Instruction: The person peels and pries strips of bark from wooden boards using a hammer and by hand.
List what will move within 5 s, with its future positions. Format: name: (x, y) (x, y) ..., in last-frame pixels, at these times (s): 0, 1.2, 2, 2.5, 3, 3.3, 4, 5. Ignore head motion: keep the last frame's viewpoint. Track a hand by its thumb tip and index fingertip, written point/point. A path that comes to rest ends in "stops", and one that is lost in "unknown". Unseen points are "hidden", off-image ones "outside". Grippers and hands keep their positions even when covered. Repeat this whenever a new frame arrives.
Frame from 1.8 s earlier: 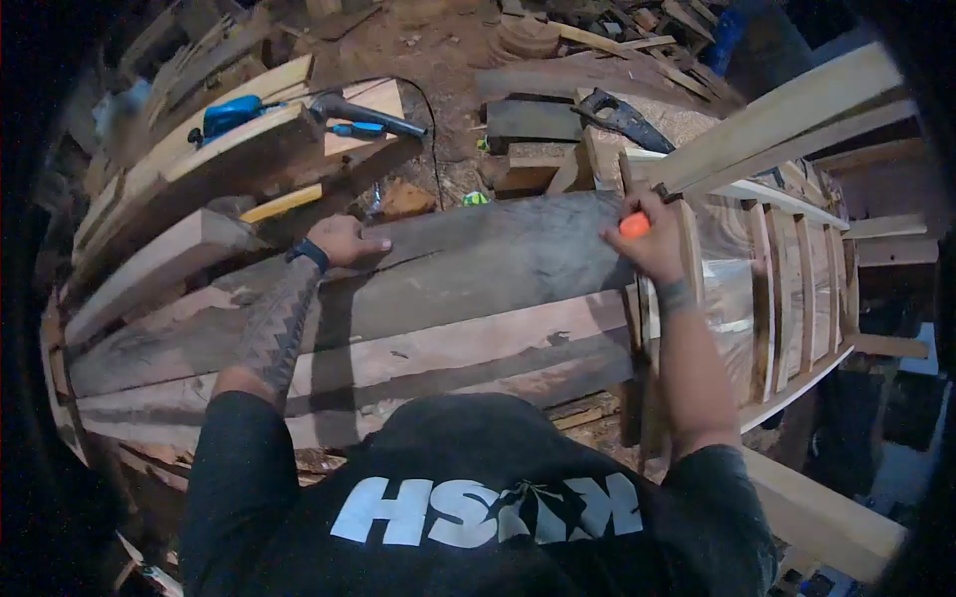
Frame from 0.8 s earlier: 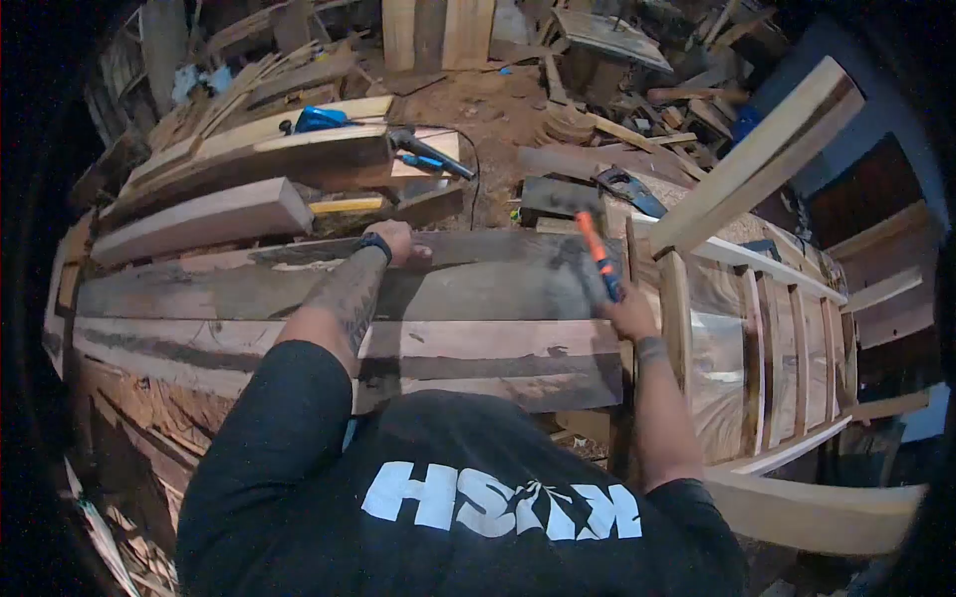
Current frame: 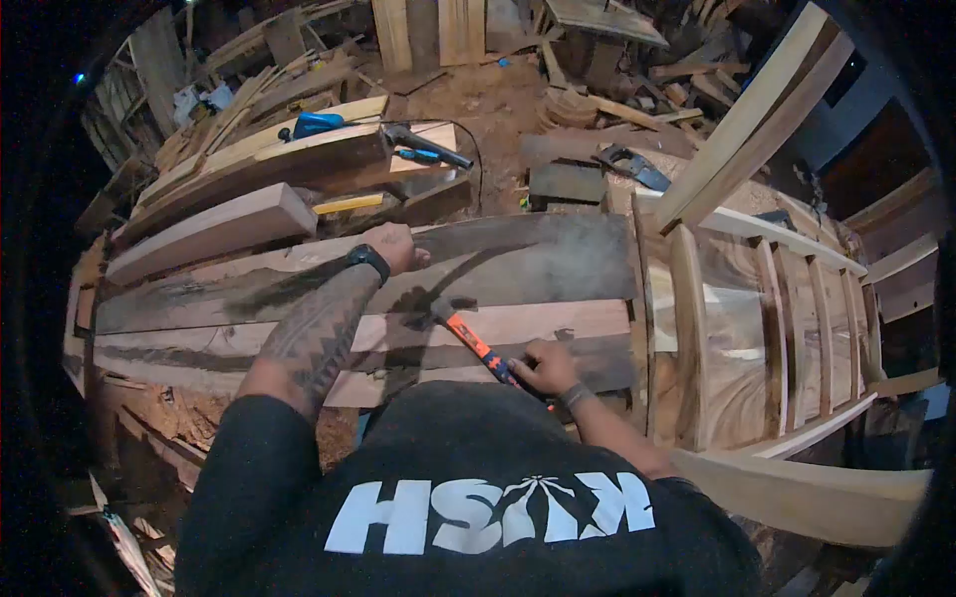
orange and blue claw hammer: (478, 346) (487, 354) (487, 354) (487, 354) (487, 354) (487, 354) (487, 354) (449, 318)
wide dark bark strip: (485, 263) (485, 269) (466, 265) (564, 23) (481, 189) (455, 275) hidden hidden
left hand: (424, 258)/(401, 248) (448, 302)/(425, 291) (378, 290)/(359, 281) (468, 8)/outside (343, 324)/(341, 328) (350, 387)/(342, 382) (336, 342)/(324, 327) (308, 339)/(295, 321)
right hand: (513, 361)/(529, 360) (488, 284)/(513, 264) (499, 314)/(509, 289) (548, 344)/(558, 336) (490, 301)/(481, 295) (427, 302)/(427, 309) (555, 320)/(560, 313) (467, 357)/(468, 349)

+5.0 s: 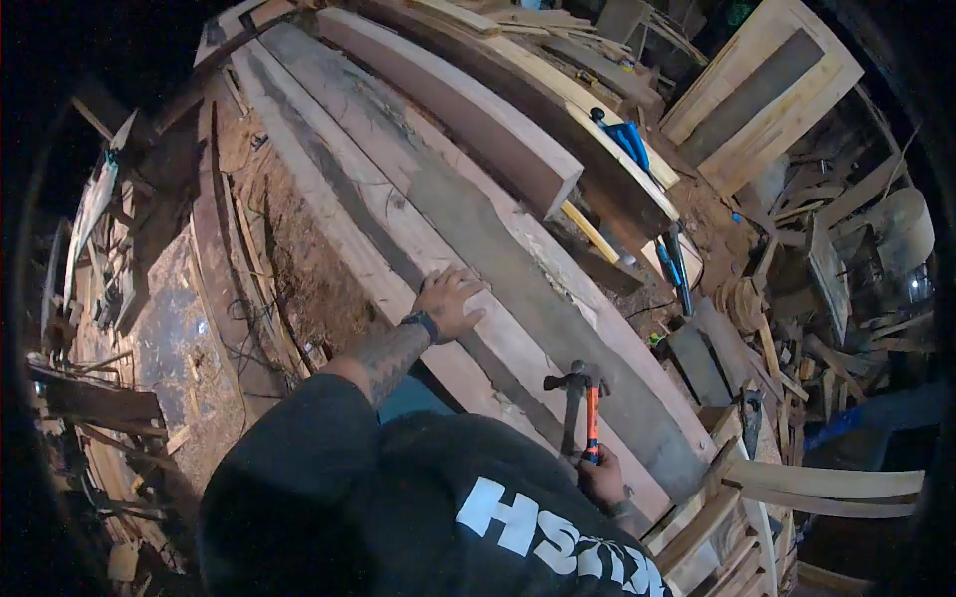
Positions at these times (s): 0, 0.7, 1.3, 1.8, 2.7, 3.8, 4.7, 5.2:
orange and blue claw hammer: (592, 422) (493, 236) (461, 177) (448, 160) (501, 125) (470, 234) (485, 263) (490, 275)
small bark piece: hidden hidden hidden hidden (453, 176) (486, 206) (558, 159) hidden
left hand: (478, 314)/(481, 285) (415, 155)/(420, 137) (412, 148)/(417, 135) (412, 152)/(418, 137) (439, 163)/(446, 156) (482, 203)/(481, 194) (524, 172)/(539, 165) (407, 197)/(415, 164)
right hand: (579, 463)/(584, 458) (479, 229)/(475, 235) (452, 170)/(447, 171) (417, 176)/(426, 179) (538, 97)/(539, 98) (468, 245)/(489, 246) (483, 270)/(506, 281) (460, 311)/(519, 269)

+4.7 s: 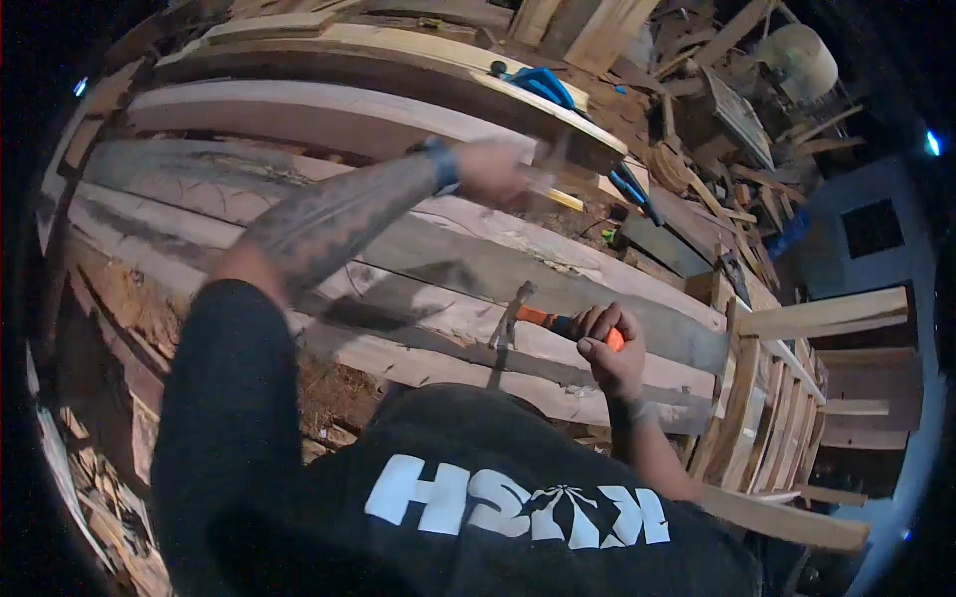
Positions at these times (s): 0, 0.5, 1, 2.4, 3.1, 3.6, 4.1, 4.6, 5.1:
orange and blue claw hammer: (562, 324) (568, 328) (518, 306) (468, 255) (463, 224) (462, 219) (476, 266) (554, 289) (571, 272)
thin pointed bark strip: hidden hidden hidden hidden (400, 253) (416, 260) (448, 235) (447, 226) hidden
left hand: (522, 196)/(522, 176) (378, 267)/(359, 225) (374, 240)/(353, 225) (382, 231)/(380, 211) (386, 259)/(390, 224) (392, 256)/(391, 251) (427, 204)/(430, 205) (428, 205)/(430, 201) (425, 222)/(430, 213)
right hand: (580, 340)/(602, 337) (584, 386)/(590, 311) (521, 303)/(522, 296) (473, 173)/(474, 201) (493, 148)/(488, 173) (479, 139)/(480, 162) (516, 200)/(514, 225) (583, 213)/(582, 235) (600, 211)/(596, 224)

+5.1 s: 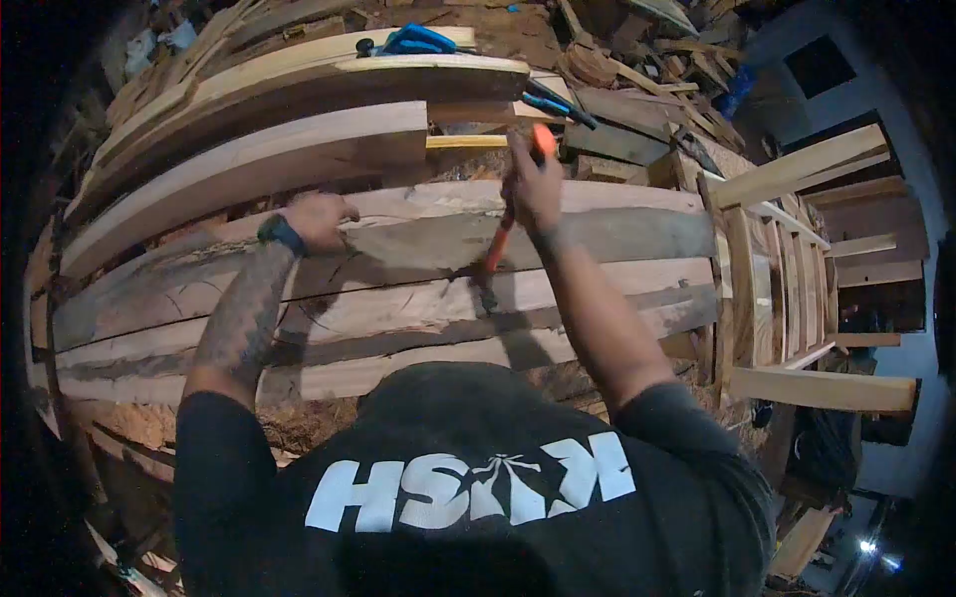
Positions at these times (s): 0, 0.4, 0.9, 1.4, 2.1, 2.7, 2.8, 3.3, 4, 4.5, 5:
orange and blue claw hammer: (508, 221) (521, 228) (565, 241) (595, 281) (501, 250) (600, 223) (603, 200) (689, 286) (679, 222) (709, 321) (713, 306)
short tapered bark strip: hidden (442, 259) (470, 250) (457, 248) (427, 249) (370, 174) (370, 174) (387, 178) hidden hidden hidden
left hand: (346, 234)/(348, 222) (441, 274)/(430, 257) (461, 240)/(447, 221) (444, 250)/(430, 232) (418, 241)/(419, 235) (457, 200)/(445, 191) (457, 194)/(443, 185) (472, 200)/(457, 191) (481, 181)/(457, 173) (458, 269)/(452, 236) (590, 267)/(574, 231)
right hand: (513, 146)/(515, 160) (529, 158)/(533, 174) (558, 163)/(563, 183) (595, 263)/(591, 275) (499, 167)/(507, 184) (596, 147)/(603, 163) (596, 127)/(597, 142) (685, 243)/(686, 259) (687, 160)/(684, 175) (724, 298)/(722, 303) (733, 263)/(731, 279)

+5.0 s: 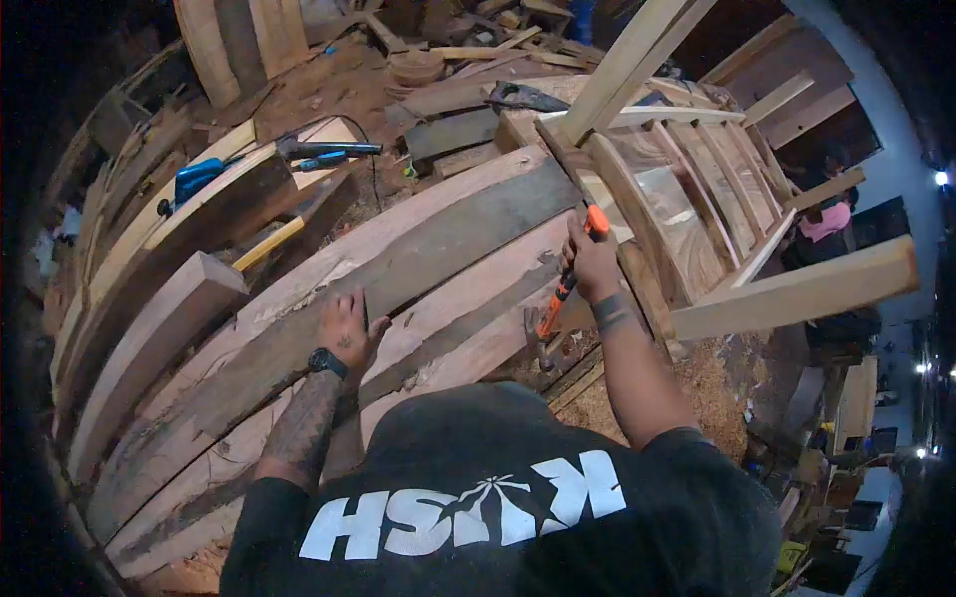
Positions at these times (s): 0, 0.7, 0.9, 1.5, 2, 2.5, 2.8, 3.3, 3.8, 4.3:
orange and blue claw hammer: (565, 287) (533, 181) (584, 215) (560, 110) (580, 183) (579, 213) (492, 134) (585, 171) (560, 199) (543, 211)
long grey and pink bark strip: (426, 257) (409, 267) (436, 247) (419, 238) (434, 258) (419, 238) (413, 234) (446, 291) (309, 101) outside
left hand: (386, 323)/(358, 294) (359, 315)/(352, 296) (348, 292)/(339, 283) (319, 241)/(312, 250) (414, 285)/(391, 266) (394, 236)/(356, 246) (390, 243)/(356, 248) (420, 341)/(406, 349) (246, 109)/(218, 92) (555, 21)/outside
right hand: (568, 220)/(576, 240) (514, 146)/(521, 159) (596, 214)/(598, 219) (557, 69)/(553, 79) (577, 143)/(580, 151) (550, 173)/(561, 183) (487, 76)/(481, 90) (603, 120)/(602, 131) (555, 188)/(558, 188) (529, 207)/(536, 202)

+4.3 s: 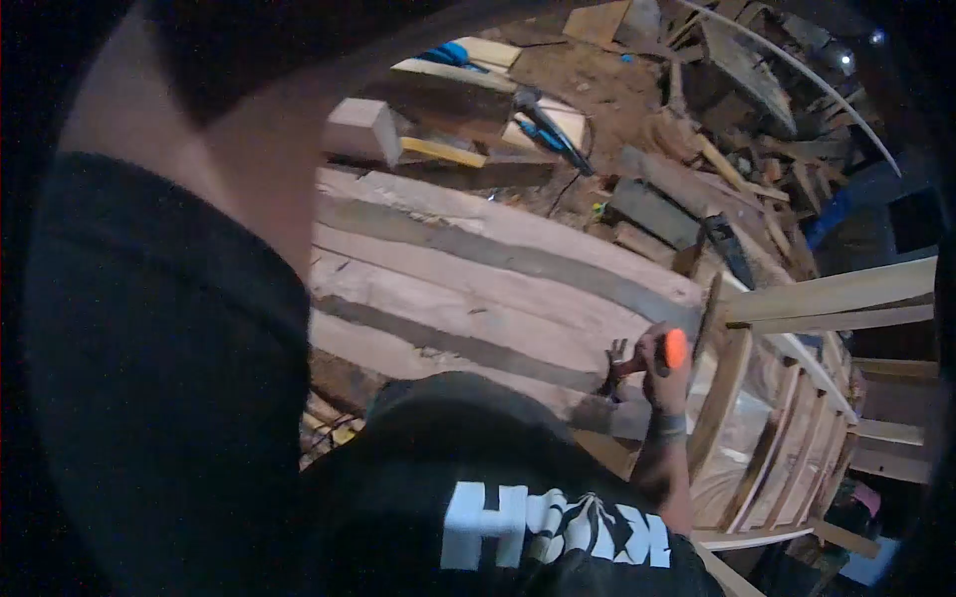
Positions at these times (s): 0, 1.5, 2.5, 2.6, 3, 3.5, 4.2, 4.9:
orange and blue claw hammer: (645, 358) hidden (488, 330) (488, 330) (442, 309) (201, 251) (137, 215) (130, 175)
thin pale bark sliver: hidden hidden (407, 180) (399, 198) (267, 323) hidden hidden hidden

